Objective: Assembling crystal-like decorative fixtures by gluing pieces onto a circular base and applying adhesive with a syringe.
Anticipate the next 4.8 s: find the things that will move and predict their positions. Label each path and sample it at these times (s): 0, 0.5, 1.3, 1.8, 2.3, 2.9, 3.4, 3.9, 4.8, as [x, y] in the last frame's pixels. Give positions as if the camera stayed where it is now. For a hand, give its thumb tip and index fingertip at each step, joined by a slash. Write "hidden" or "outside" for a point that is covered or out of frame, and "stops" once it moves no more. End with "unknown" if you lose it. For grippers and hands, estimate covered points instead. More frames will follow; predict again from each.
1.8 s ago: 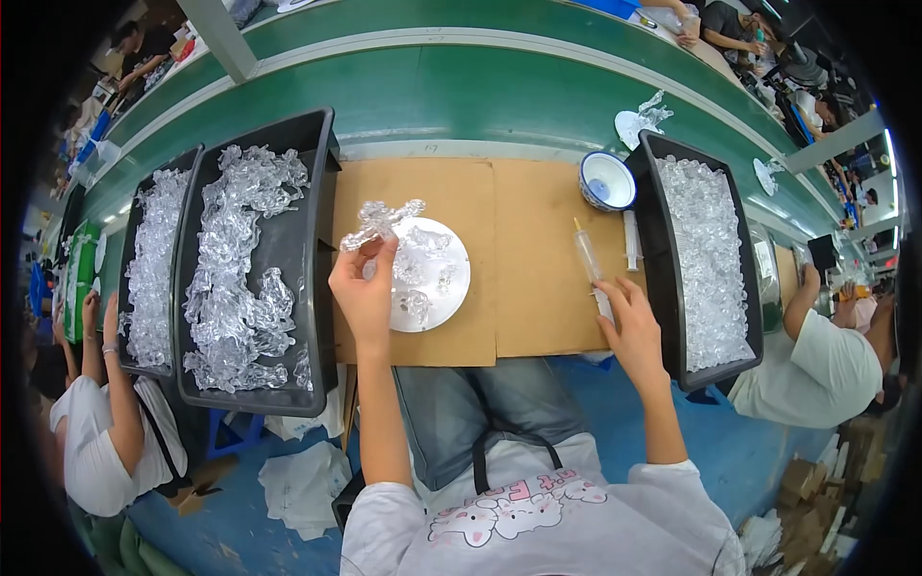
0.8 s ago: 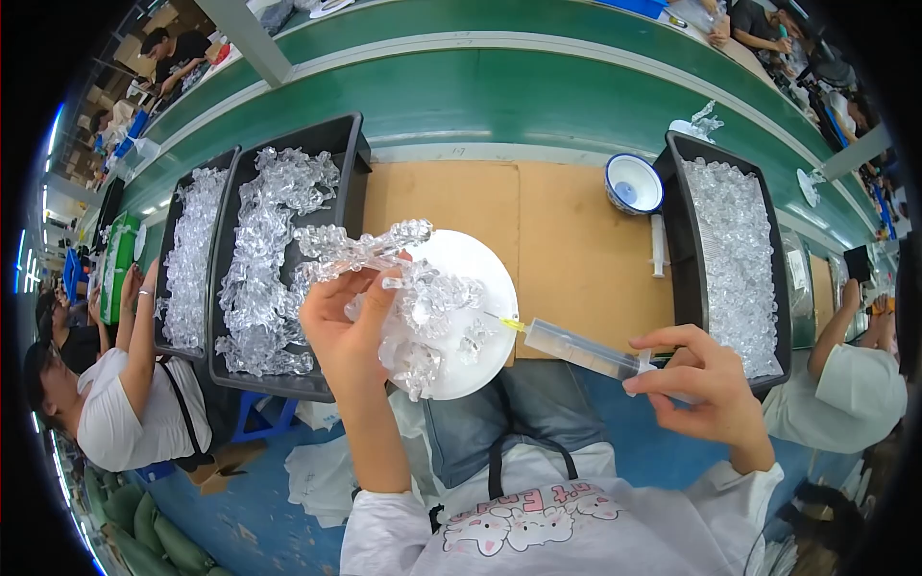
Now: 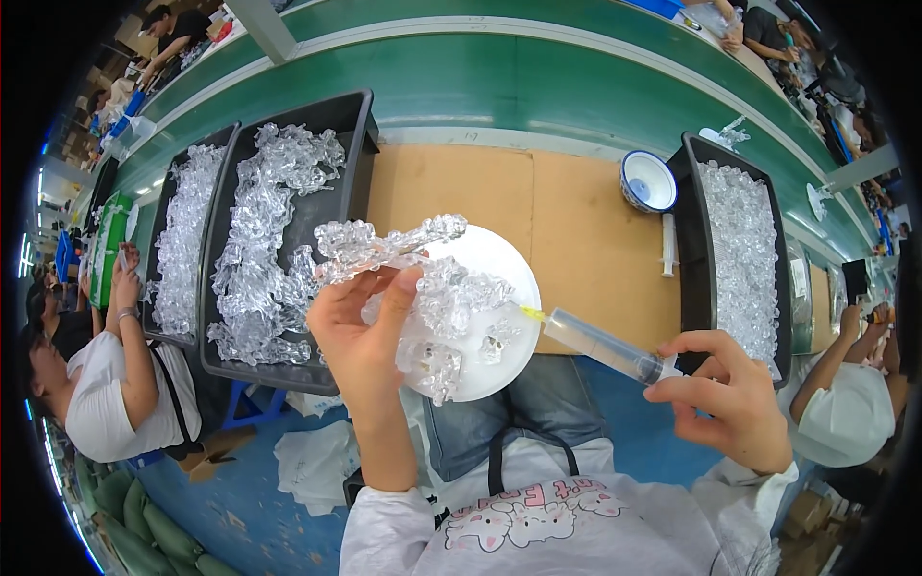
crystal cross ornament on white round base: [448, 305] [451, 306] [430, 296] [435, 298] [437, 295] [436, 294] [438, 291] [442, 294] [444, 299]
syringe with yellow needle: [622, 356] [623, 356] [615, 373] [603, 375] [605, 373] stops
left hand: [415, 279]/[389, 257] [419, 277]/[394, 256] [391, 267]/[371, 254] [396, 273]/[371, 262] [398, 270]/[371, 259] [398, 265]/[379, 249] [402, 264]/[381, 247] [406, 261]/[389, 244] [407, 270]/[387, 252]
right hand: [687, 410]/[660, 397] [688, 416]/[663, 402] [691, 420]/[658, 411] [679, 423]/[646, 413] [676, 423]/[647, 411] stops

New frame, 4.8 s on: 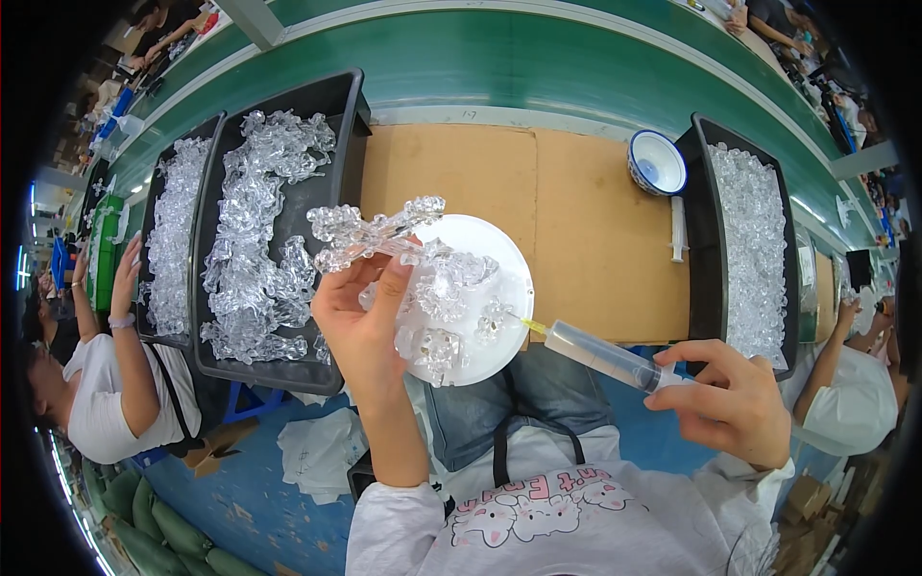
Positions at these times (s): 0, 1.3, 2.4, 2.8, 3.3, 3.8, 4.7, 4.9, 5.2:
crystal cross ornament on white round base: [445, 292] [491, 244] [507, 256] [463, 116] [462, 75] [512, 69] stops
syringe with yellow needle: [618, 363] [618, 231] [621, 243] stops
syringe with pink needle: [677, 228] [677, 228] [677, 228] [677, 228] [676, 221] [681, 242] [685, 182] [685, 168] [685, 147]
left hand: [403, 262]/[381, 242] [471, 213]/[454, 204] [500, 224]/[487, 213] [465, 72]/[453, 69] [463, 53]/[449, 46] [455, 76]/[452, 60] [671, 161]/[668, 149] stops
right hand: [691, 417]/[663, 405] [635, 270]/[629, 244] [559, 253]/[561, 218] [633, 310]/[637, 287] [659, 260]/[659, 230] [674, 276]/[672, 260] [692, 131]/[698, 139] [688, 123]/[686, 123] [701, 113]/[690, 140]

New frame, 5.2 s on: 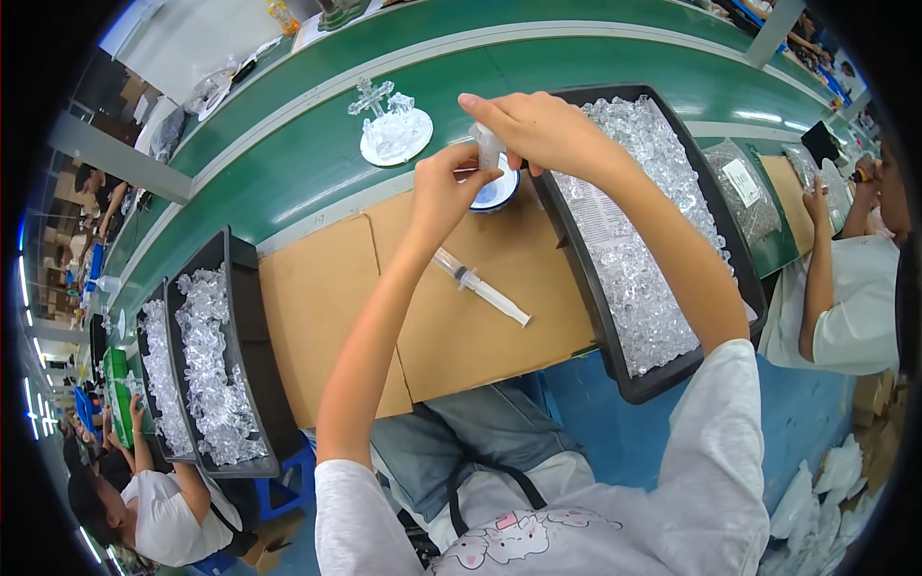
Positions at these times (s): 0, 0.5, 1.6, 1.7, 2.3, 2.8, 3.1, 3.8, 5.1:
right hand: [466, 110]/[493, 138] [468, 118]/[484, 148] [455, 128]/[478, 118] [456, 127]/[478, 116] [458, 125]/[480, 113] [465, 119]/[478, 111] [464, 117]/[481, 108] stops

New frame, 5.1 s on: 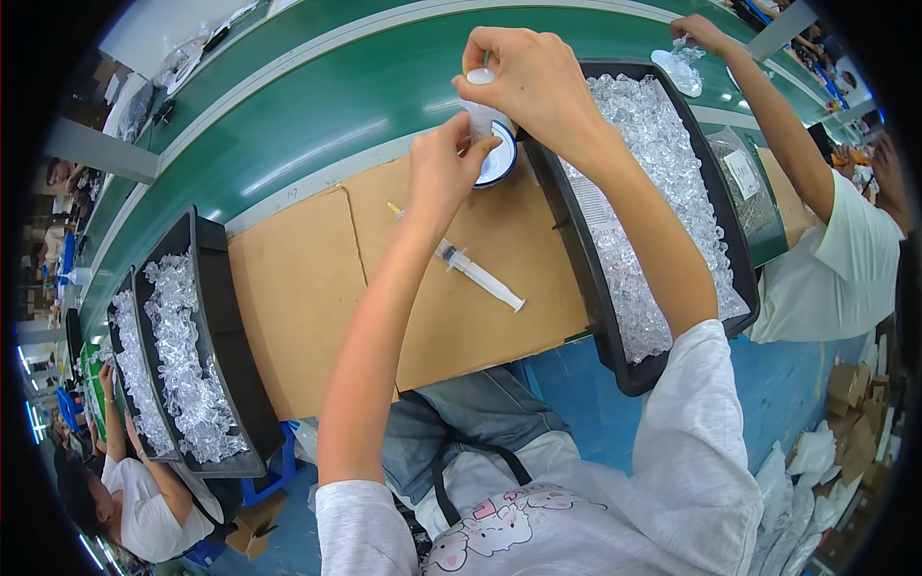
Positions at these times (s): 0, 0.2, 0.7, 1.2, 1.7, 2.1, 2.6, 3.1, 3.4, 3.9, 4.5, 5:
left hand: [496, 141]/[482, 126] [498, 142]/[477, 135] [496, 141]/[481, 130] [495, 144]/[476, 139] [493, 147]/[474, 141] [494, 146]/[474, 143] [495, 146]/[476, 141] [495, 147]/[475, 143] [495, 147]/[474, 144] [494, 148]/[471, 147] [496, 149]/[470, 145] [487, 145]/[475, 132]

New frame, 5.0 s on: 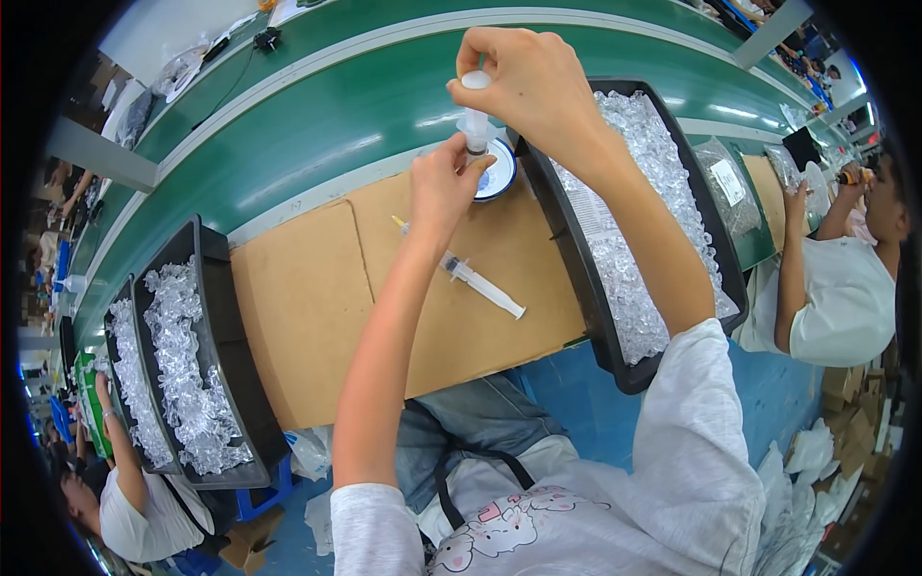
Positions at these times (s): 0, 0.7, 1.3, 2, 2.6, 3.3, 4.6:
syringe with pink needle: [477, 125] [479, 127] [479, 127] [482, 128] [483, 129] [477, 122] [489, 223]
left hand: [487, 161]/[476, 148] [493, 161]/[472, 158] [493, 162]/[469, 159] [494, 164]/[470, 162] [496, 164]/[471, 163] [492, 156]/[468, 154] [417, 349]/[409, 326]
right hand: [460, 87]/[480, 76] [465, 89]/[485, 78] [464, 88]/[487, 78] [467, 84]/[489, 73] [469, 83]/[494, 72] [472, 62]/[486, 57] [514, 300]/[517, 285]

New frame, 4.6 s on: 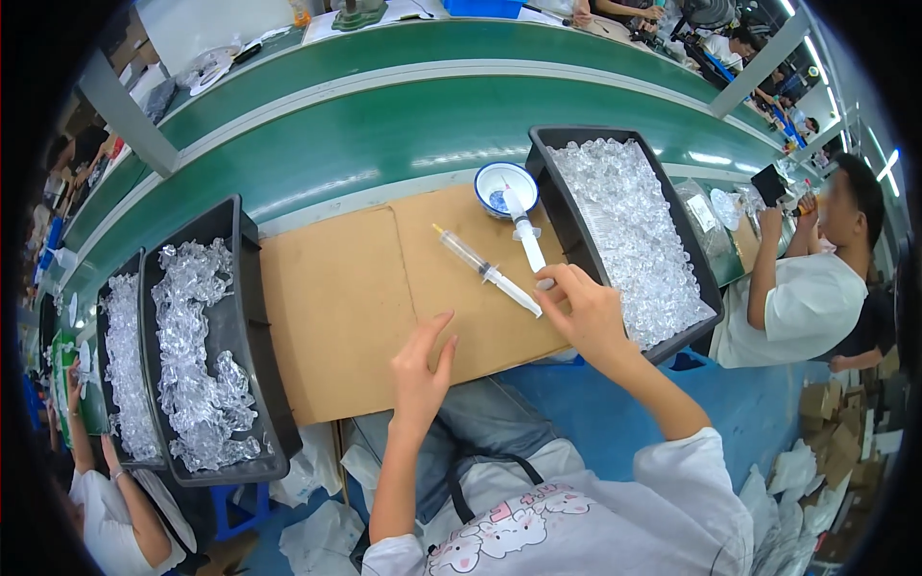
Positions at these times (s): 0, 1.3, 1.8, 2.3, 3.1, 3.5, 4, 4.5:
syringe with pink needle: [524, 230] [531, 234] [528, 222] [524, 215] [529, 217] [533, 237] [538, 234] [553, 195]
left hand: [453, 338]/[448, 315] [456, 350]/[455, 328] [459, 352]/[458, 329] [459, 352]/[458, 330] [462, 357]/[460, 336] [462, 359]/[460, 339] [465, 363]/[462, 342] [459, 363]/[454, 341]
right hand: [541, 295]/[546, 280] [548, 295]/[549, 289] [535, 280]/[545, 266] [523, 275]/[545, 252] [537, 271]/[554, 255] [551, 300]/[564, 282] [544, 279]/[570, 253] [580, 207]/[589, 196]

